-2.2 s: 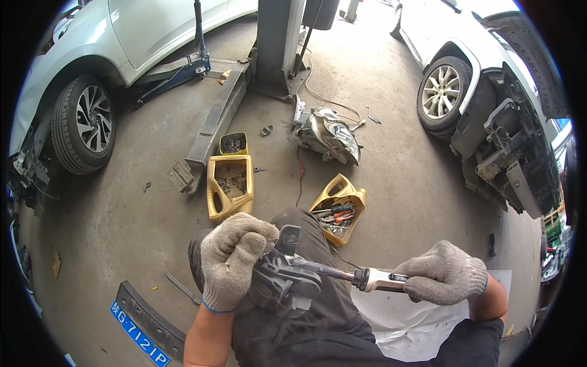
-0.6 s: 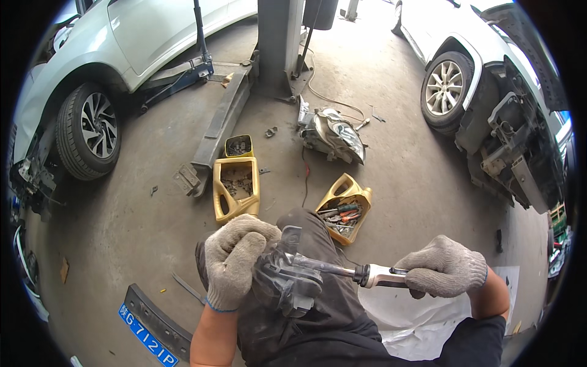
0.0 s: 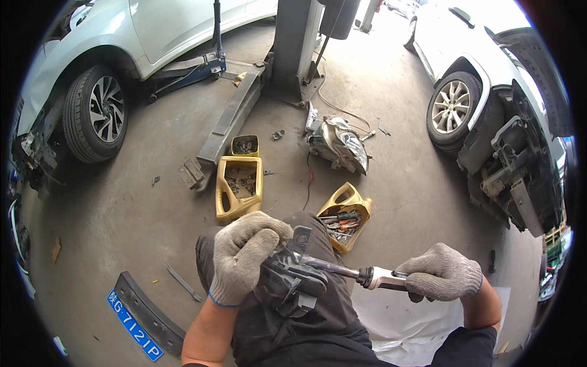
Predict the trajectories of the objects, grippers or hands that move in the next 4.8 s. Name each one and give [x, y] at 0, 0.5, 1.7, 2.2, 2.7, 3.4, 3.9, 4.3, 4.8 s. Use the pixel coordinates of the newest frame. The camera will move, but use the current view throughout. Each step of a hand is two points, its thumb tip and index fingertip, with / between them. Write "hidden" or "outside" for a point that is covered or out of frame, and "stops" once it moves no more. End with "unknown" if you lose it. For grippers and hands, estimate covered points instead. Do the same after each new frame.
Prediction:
left hand: [271, 233]/[286, 232] [273, 233]/[288, 233] [275, 233]/[288, 232] [275, 235]/[288, 235] [265, 236]/[275, 230] [261, 243]/[278, 232] [268, 242]/[283, 231] [278, 237]/[286, 230] [282, 239]/[288, 228]

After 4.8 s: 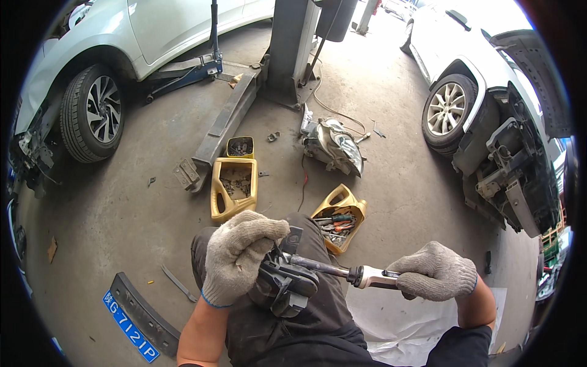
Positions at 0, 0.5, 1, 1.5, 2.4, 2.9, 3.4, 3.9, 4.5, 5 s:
left hand: [275, 238]/[281, 228] [264, 235]/[273, 222] [270, 246]/[282, 234] [270, 245]/[281, 234] [256, 242]/[268, 226] [262, 249]/[270, 235] stops
right hand: [397, 279]/[386, 278] [399, 280]/[388, 281] [401, 287]/[391, 281] [396, 292]/[388, 283] [396, 291]/[386, 281] [397, 291]/[387, 283] [398, 289]/[387, 282] [400, 287]/[385, 281] [398, 286]/[384, 283] [395, 288]/[382, 283]

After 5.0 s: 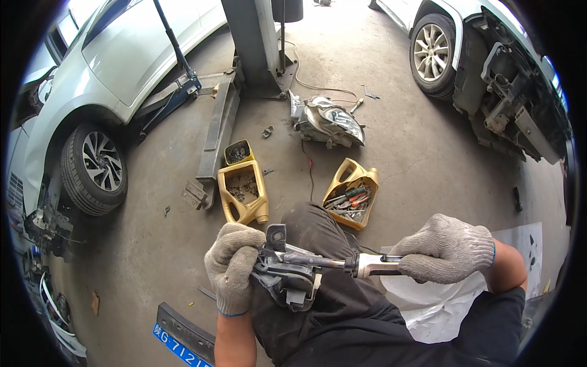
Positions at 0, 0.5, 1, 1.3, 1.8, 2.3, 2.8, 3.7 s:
right hand: [404, 264]/[391, 260] [404, 264]/[392, 261] [403, 262]/[392, 262] [401, 263]/[392, 264] [402, 262]/[391, 262] [403, 262]/[391, 261] [402, 261]/[390, 260] [411, 271]/[403, 256]

